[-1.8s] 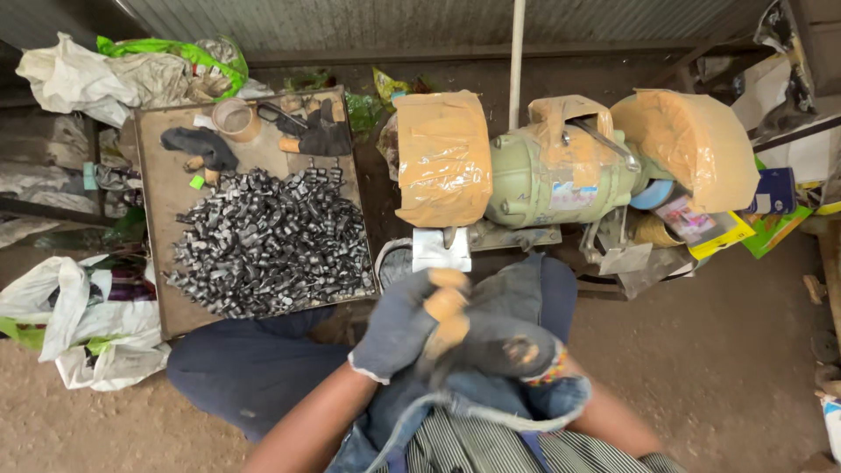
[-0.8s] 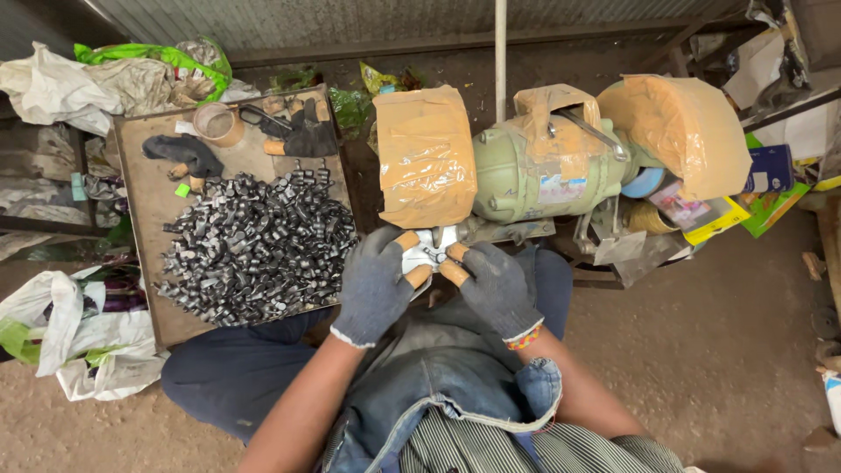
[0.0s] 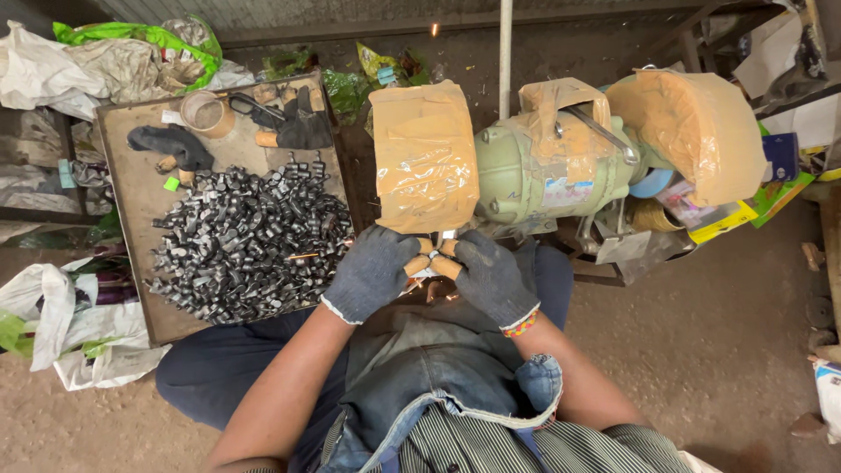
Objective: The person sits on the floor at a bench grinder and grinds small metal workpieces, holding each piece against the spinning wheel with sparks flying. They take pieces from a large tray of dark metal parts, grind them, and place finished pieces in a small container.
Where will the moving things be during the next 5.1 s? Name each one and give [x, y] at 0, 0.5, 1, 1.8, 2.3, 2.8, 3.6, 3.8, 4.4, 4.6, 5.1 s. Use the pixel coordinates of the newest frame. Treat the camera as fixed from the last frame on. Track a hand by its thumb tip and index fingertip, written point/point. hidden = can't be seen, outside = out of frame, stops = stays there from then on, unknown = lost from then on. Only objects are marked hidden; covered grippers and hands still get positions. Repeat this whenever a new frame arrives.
small metal workpiece: [435, 254] [429, 256] [446, 340] hidden hidden hidden hidden hidden hidden hidden hidden
small metal workpiece: hidden hidden hidden hidden [413, 300] [436, 257] [431, 251] [428, 252] hidden hidden hidden
left hand: [402, 266]/[413, 251] [397, 274]/[403, 255] [413, 361]/[418, 334] [345, 285]/[350, 268] [388, 320]/[397, 289] [426, 262]/[416, 241] [420, 265]/[416, 247] [412, 265]/[409, 251] [345, 281]/[342, 268] [321, 269]/[332, 254] [415, 288]/[417, 270]
right hand: [440, 270]/[435, 262] [431, 260]/[451, 249] [446, 359]/[446, 323] [442, 323]/[444, 300] [415, 332]/[421, 286] [445, 271]/[452, 256] [434, 260]/[450, 244] [429, 252]/[455, 241] [452, 311]/[434, 300] [440, 320]/[424, 309] [435, 297]/[442, 275]

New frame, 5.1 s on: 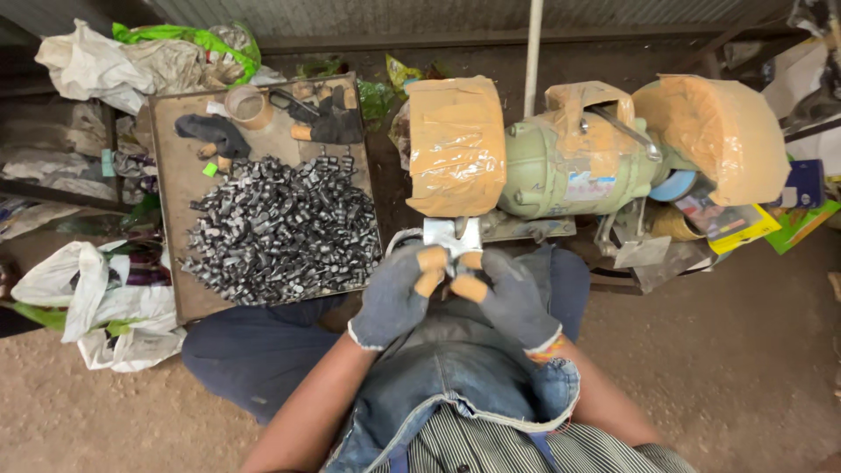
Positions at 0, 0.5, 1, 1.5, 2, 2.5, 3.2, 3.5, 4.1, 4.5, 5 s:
small metal workpiece: [451, 271] [461, 239] [453, 241] [451, 291] hidden hidden hidden hidden hidden hidden hidden
small metal workpiece: hidden hidden hidden hidden hidden [458, 247] [461, 243] [454, 239] [438, 288] hidden hidden
left hand: [438, 271]/[442, 254] [452, 247]/[445, 231] [433, 254]/[437, 232] [437, 309]/[433, 288] [352, 251]/[359, 233] [447, 251]/[446, 229] [448, 255]/[444, 239] [441, 248]/[439, 233] [420, 293]/[416, 283] [349, 236]/[355, 223] [401, 281]/[410, 270]
right hand: [456, 283]/[464, 265] [460, 250]/[472, 237] [452, 251]/[471, 234] [452, 298]/[464, 277] [449, 304]/[455, 289] [464, 267]/[476, 248] [456, 258]/[468, 239] [452, 249]/[466, 233] [455, 295]/[458, 279] [453, 308]/[451, 296] [451, 305]/[451, 278]

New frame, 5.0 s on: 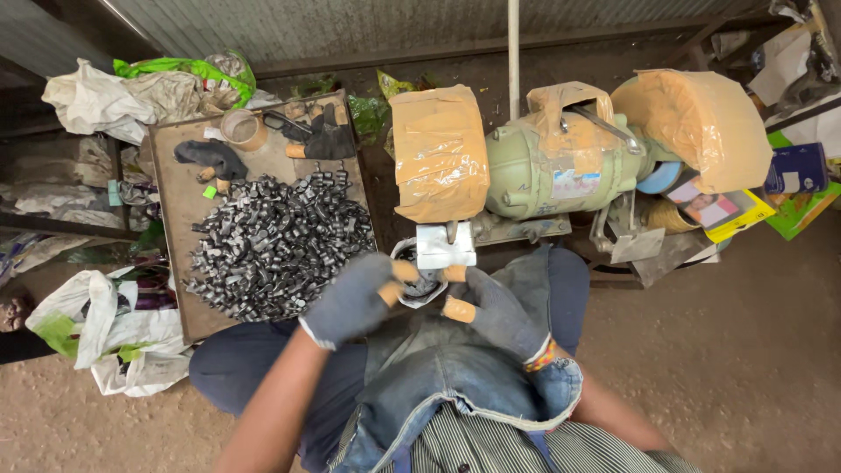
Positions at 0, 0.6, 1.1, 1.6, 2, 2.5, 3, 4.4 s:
small metal workpiece: hidden hidden hidden hidden hidden hidden [420, 280] [455, 248]
left hand: [397, 288]/[405, 276] [443, 256]/[437, 232] [445, 255]/[440, 238] [428, 256]/[427, 239] [419, 274]/[416, 254] [358, 254]/[364, 244] [413, 294]/[407, 273] [426, 259]/[431, 244]
right hand: [447, 309]/[447, 283] [458, 259]/[465, 249] [454, 256]/[464, 244] [448, 252]/[465, 240] [444, 259]/[464, 245] [454, 314]/[455, 301] [441, 316]/[441, 287] [452, 260]/[461, 243]

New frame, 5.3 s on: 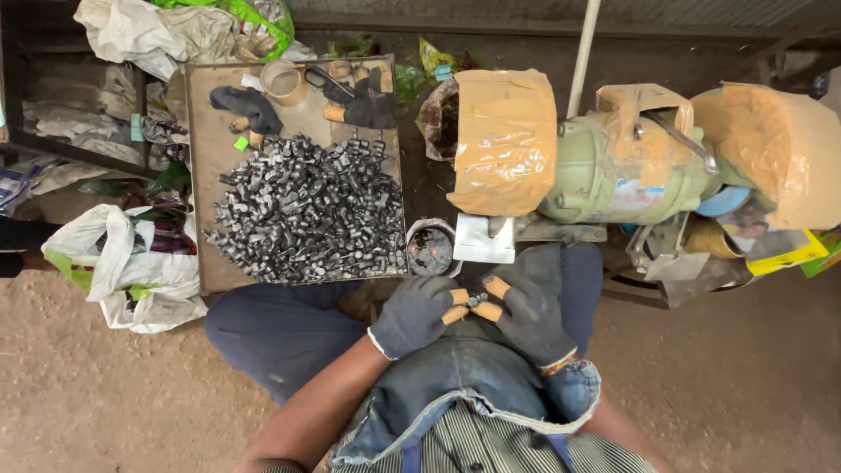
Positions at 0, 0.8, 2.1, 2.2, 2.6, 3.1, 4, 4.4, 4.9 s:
small metal workpiece: hidden hidden [492, 243] [492, 243] [487, 239] [467, 292] hidden hidden hidden
small metal workpiece: hidden hidden hidden hidden hidden hidden hidden [484, 289] [495, 240]
left hand: [464, 313]/[456, 295] [467, 315]/[490, 291] [480, 249]/[478, 228] [479, 248]/[476, 227] [472, 248]/[473, 229] [442, 302]/[439, 289] [357, 237]/[366, 222] [461, 292]/[474, 281] [482, 244]/[483, 225]
right hand: [476, 307]/[491, 286] [485, 294]/[481, 264] [492, 256]/[503, 236] [490, 256]/[504, 237] [486, 251]/[502, 236] [479, 300]/[474, 293] [464, 306]/[470, 286] [485, 299]/[482, 273] [500, 249]/[509, 240]

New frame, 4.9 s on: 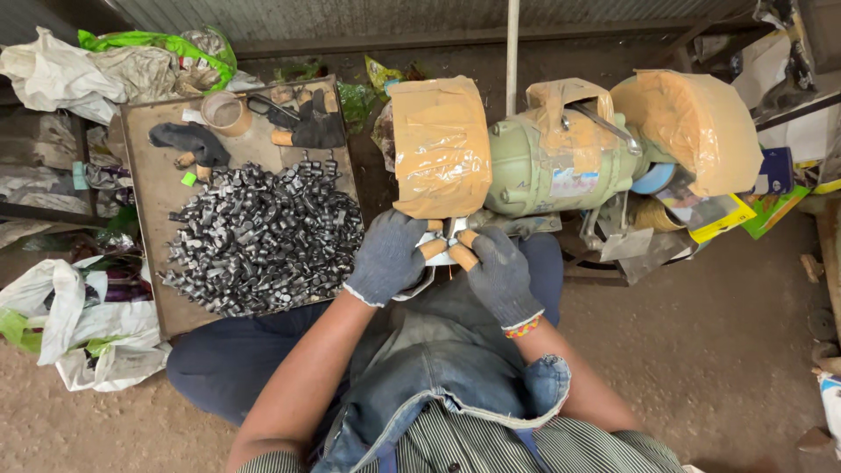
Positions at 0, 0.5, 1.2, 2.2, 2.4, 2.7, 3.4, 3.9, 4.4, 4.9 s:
small metal workpiece: [449, 242] [448, 243] [438, 263] hidden hidden hidden hidden hidden hidden hidden
small metal workpiece: hidden hidden hidden hidden [449, 250] [451, 243] [442, 242] [443, 282] hidden hidden
left hand: [437, 247]/[436, 229] [435, 259]/[433, 241] [423, 288]/[417, 273] [432, 289]/[453, 251] [434, 264]/[429, 235] [444, 249]/[433, 229] [417, 253]/[422, 236] [427, 296]/[416, 286] [320, 287]/[322, 276] [430, 278]/[422, 256]
right hand: [455, 250]/[462, 239] [451, 254]/[458, 240] [446, 268]/[458, 252] [460, 265]/[464, 248] [458, 264]/[470, 243] [452, 253]/[463, 240] [445, 253]/[460, 238] [447, 286]/[459, 267] [451, 309]/[446, 300] [437, 289]/[446, 272]

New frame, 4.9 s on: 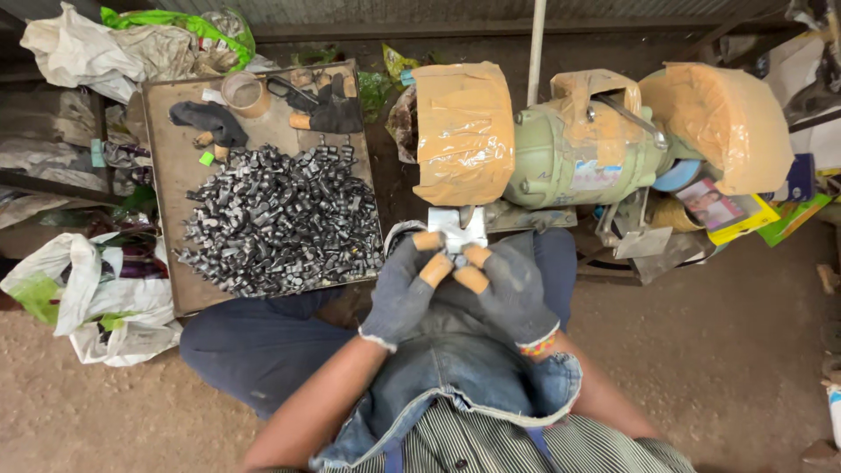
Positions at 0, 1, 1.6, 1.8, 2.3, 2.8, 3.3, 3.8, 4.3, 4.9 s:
small metal workpiece: [459, 260] [458, 231] hidden hidden hidden hidden hidden hidden hidden hidden
small metal workpiece: hidden hidden hidden hidden [463, 274] [465, 230] [465, 232] [449, 230] hidden hidden
left hand: [445, 267]/[438, 245] [446, 238]/[444, 223] [399, 271]/[399, 263] [311, 245]/[310, 224] [464, 306]/[456, 282] [456, 235]/[451, 214] [451, 242]/[445, 230] [436, 246]/[427, 228] [337, 237]/[324, 203] [443, 280]/[443, 267]
right hand: [453, 277]/[463, 261] [459, 239]/[475, 227] [462, 285]/[465, 274] [469, 297]/[459, 286] [471, 263]/[456, 254] [466, 240]/[478, 230] [460, 243]/[473, 226] [452, 239]/[478, 228] [467, 298]/[457, 286] [445, 293]/[451, 265]

